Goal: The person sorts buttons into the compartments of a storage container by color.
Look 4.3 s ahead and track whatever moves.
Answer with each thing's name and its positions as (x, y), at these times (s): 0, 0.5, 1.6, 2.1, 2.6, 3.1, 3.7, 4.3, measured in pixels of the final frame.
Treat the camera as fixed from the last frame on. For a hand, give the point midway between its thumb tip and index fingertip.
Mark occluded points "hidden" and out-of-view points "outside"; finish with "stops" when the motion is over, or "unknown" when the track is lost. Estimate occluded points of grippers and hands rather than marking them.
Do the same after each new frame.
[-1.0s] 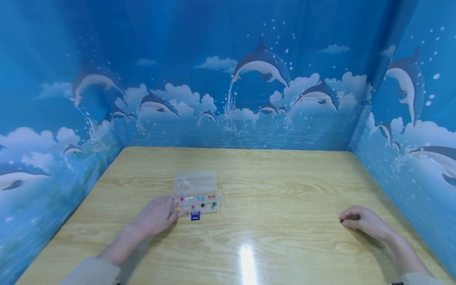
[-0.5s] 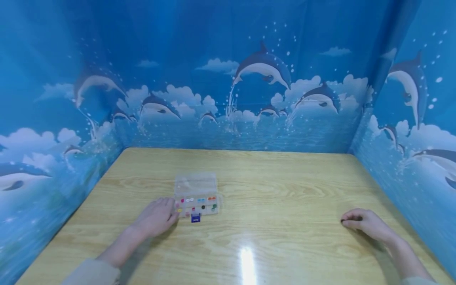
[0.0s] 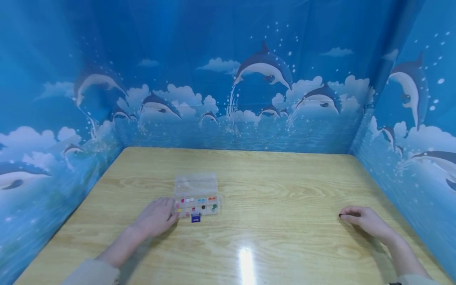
small dark button: (340, 215) (325, 207) (273, 190) (253, 188) (236, 188) (222, 192) (209, 196) (204, 199)
right hand: (340, 215) (324, 207) (273, 190) (253, 187) (237, 188) (222, 191) (210, 197) (203, 199)

